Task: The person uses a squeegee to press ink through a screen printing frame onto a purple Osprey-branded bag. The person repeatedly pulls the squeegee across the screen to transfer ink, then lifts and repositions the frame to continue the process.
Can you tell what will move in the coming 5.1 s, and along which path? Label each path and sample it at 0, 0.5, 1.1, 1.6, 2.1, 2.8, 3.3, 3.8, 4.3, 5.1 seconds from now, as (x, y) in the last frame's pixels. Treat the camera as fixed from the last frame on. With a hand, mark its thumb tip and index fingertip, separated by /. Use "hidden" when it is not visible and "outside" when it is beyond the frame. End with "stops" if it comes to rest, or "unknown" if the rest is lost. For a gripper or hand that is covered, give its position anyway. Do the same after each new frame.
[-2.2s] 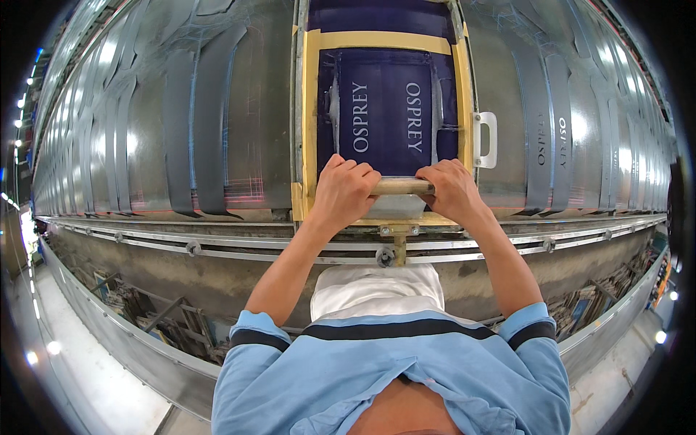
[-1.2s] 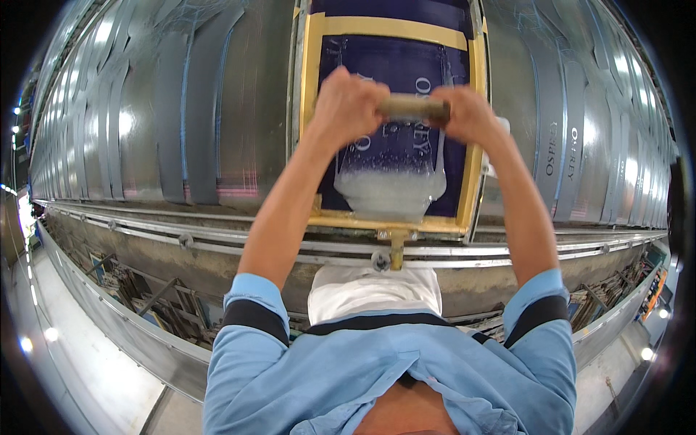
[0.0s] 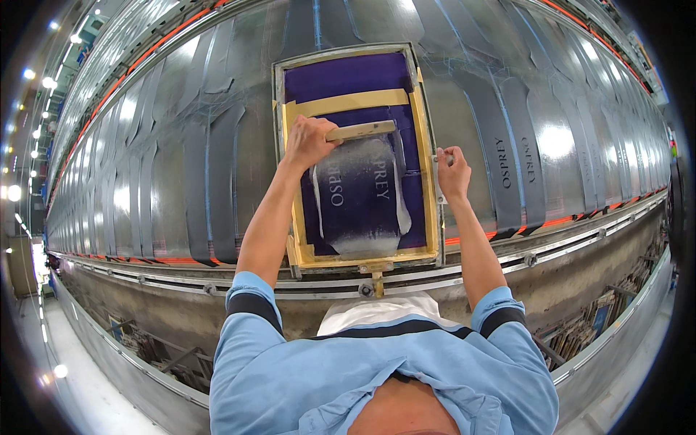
wooden-handled squeegee: (353, 132) (377, 236) (368, 229) (356, 116) (367, 224) (360, 114) (366, 215) (358, 108) (364, 220) (352, 141)
left hand: (336, 139)/(335, 135) (354, 247)/(359, 236) (353, 234)/(350, 226) (336, 127)/(330, 117) (348, 232)/(345, 222) (344, 127)/(339, 114) (348, 224)/(343, 214) (344, 120)/(341, 106) (348, 222)/(345, 215) (334, 149)/(334, 141)
right hand: (440, 150)/(445, 155) (441, 142)/(445, 147) (436, 148)/(438, 151) (376, 125)/(384, 115) (392, 229)/(388, 216) (378, 125)/(381, 114) (389, 221)/(391, 209) (378, 118)/(379, 105) (381, 225)/(384, 208) (439, 144)/(443, 152)

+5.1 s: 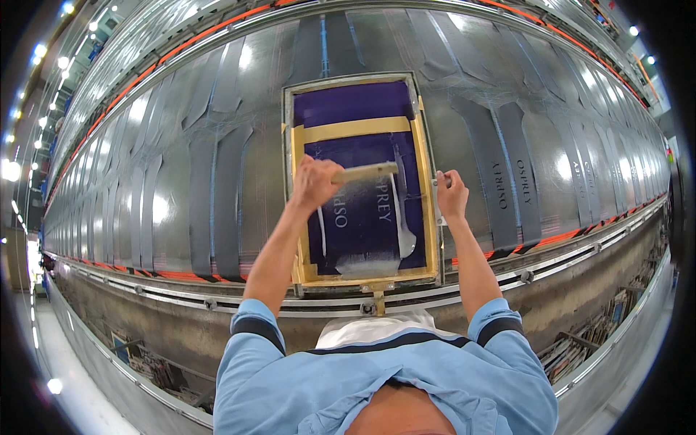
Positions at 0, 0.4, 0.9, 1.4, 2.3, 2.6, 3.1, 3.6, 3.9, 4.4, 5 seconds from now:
wooden-handled squeegee: (358, 173) (367, 224) (374, 251) (367, 228) (371, 250) (362, 146) (368, 219) (366, 161) (362, 135) (373, 255) (366, 258)
left hand: (341, 180)/(340, 172) (342, 229)/(350, 222) (356, 259)/(355, 250) (352, 238)/(346, 230) (352, 257)/(348, 250) (348, 154)/(338, 146) (354, 227)/(346, 221) (350, 171)/(343, 163) (350, 147)/(342, 137) (355, 259)/(352, 249) (343, 266)/(350, 257)
right hand: (439, 171)/(444, 178) (442, 168)/(448, 177) (433, 172)/(436, 177) (434, 171)/(439, 175) (394, 253)/(397, 244) (382, 155)/(384, 144) (391, 223)/(391, 212) (385, 167)/(388, 158) (381, 147)/(381, 135) (387, 261)/(389, 244) (439, 168)/(443, 174)

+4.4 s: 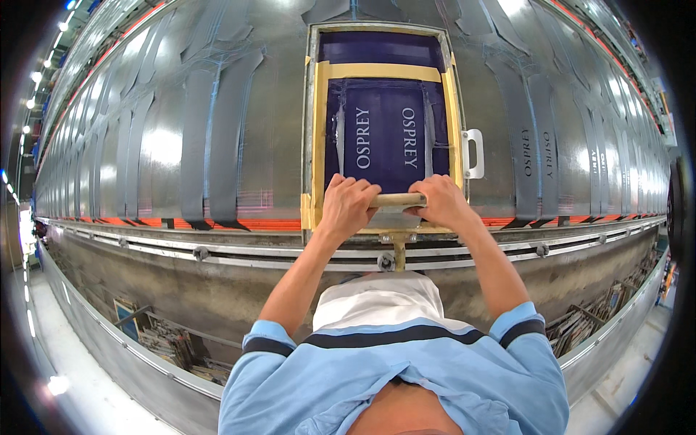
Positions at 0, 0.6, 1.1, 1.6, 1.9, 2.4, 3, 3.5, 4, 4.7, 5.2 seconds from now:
wooden-handled squeegee: (395, 201) (387, 204) (390, 100) (390, 206) (383, 197) (386, 177) (387, 136) (389, 106) (389, 164) (385, 81) (392, 179)
left hand: (376, 205)/(374, 193) (361, 211)/(370, 201) (369, 107)/(370, 100) (365, 214)/(370, 203) (367, 204)/(368, 195) (368, 181)/(365, 171) (369, 142)/(365, 134) (375, 116)/(365, 106) (373, 175)/(367, 163) (372, 89)/(366, 77) (372, 188)/(370, 175)
right hand: (409, 209)/(413, 192) (467, 122)/(470, 129) (468, 126)/(472, 134) (459, 125)/(461, 128) (455, 123)/(457, 127) (455, 129)/(462, 133) (411, 143)/(408, 135) (408, 117)/(413, 108) (411, 174)/(413, 164) (405, 91)/(410, 81) (410, 188)/(415, 175)

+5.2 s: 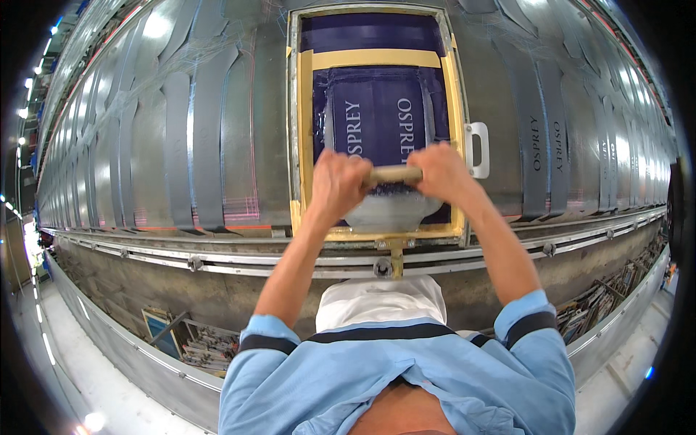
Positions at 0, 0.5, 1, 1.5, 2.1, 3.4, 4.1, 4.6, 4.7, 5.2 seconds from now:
wooden-handled squeegee: (391, 175) (383, 228) (377, 90) (390, 215) (388, 194) (385, 174) (397, 157) (393, 75) (390, 57) (396, 112)
purple screen printing frame: (377, 120) (375, 113) (374, 105) (370, 113) (369, 110) (386, 105) stops
left hand: (369, 186)/(367, 172) (359, 236)/(361, 228) (353, 97)/(352, 90) (360, 231)/(373, 213) (364, 205)/(361, 195) (366, 185)/(360, 172) (376, 163)/(367, 156) (374, 89)/(366, 77) (372, 71)/(363, 59) (375, 124)/(367, 113)
right hand: (411, 184)/(417, 170) (468, 108)/(473, 115) (475, 114)/(477, 122) (472, 108)/(475, 116) (464, 112)/(464, 113) (414, 184)/(414, 174) (419, 164)/(423, 153) (416, 90)/(418, 75) (414, 74)/(414, 58) (417, 124)/(420, 112)

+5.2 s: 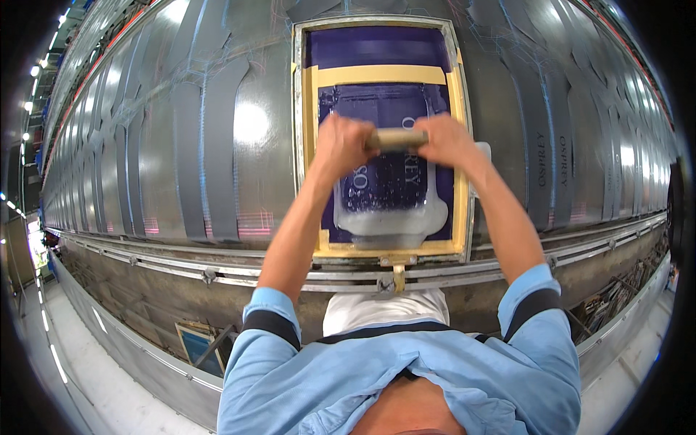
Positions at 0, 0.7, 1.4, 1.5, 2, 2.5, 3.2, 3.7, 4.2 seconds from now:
wooden-handled squeegee: (395, 139) (389, 241) (389, 190) (393, 235) (381, 217) (378, 124) (387, 222) (386, 96) (386, 129)
left hand: (374, 151)/(366, 140) (361, 243)/(369, 234) (363, 194)/(371, 182) (365, 233)/(373, 223) (363, 228)/(361, 216) (358, 136)/(349, 125) (357, 221)/(359, 212) (367, 113)/(355, 102) (363, 145)/(354, 131)
right hand: (415, 151)/(418, 139) (473, 129)/(476, 135) (483, 130)/(487, 138) (481, 131)/(484, 138) (467, 136)/(469, 138) (422, 113)/(429, 101) (413, 224)/(410, 207) (409, 115)/(411, 101) (413, 144)/(410, 128)

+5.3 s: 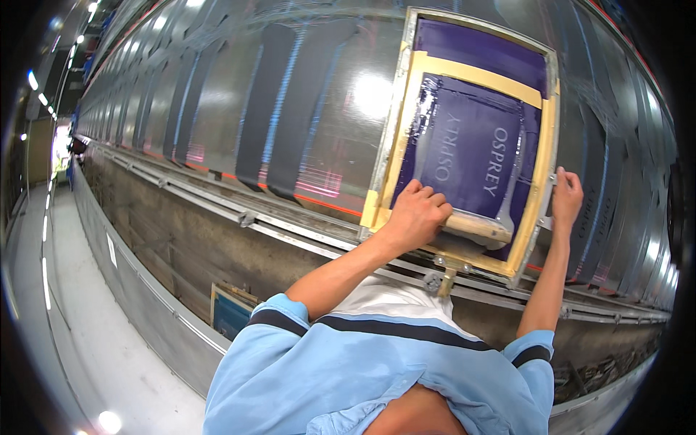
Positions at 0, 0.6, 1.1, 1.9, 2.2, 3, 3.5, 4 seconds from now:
wooden-handled squeegee: (463, 224) (271, 194) (291, 109) (279, 178) (308, 68) (309, 67) (284, 154) (271, 169)
purple screen printing frame: (469, 141) (297, 105) (294, 100) (294, 100) (294, 100) (294, 100) (294, 100) (311, 103)
left hand: (433, 221)/(437, 216) (249, 192)/(254, 183) (271, 113)/(276, 106) (260, 176)/(264, 162) (286, 82)/(288, 68) (287, 80)/(289, 66) (264, 150)/(265, 139) (252, 173)/(254, 159)
right hand: (557, 169)/(555, 178) (384, 112)/(392, 119) (372, 109)/(384, 111) (306, 189)/(301, 168) (324, 84)/(330, 71) (326, 83)/(332, 71) (303, 161)/(310, 145) (385, 95)/(395, 106)

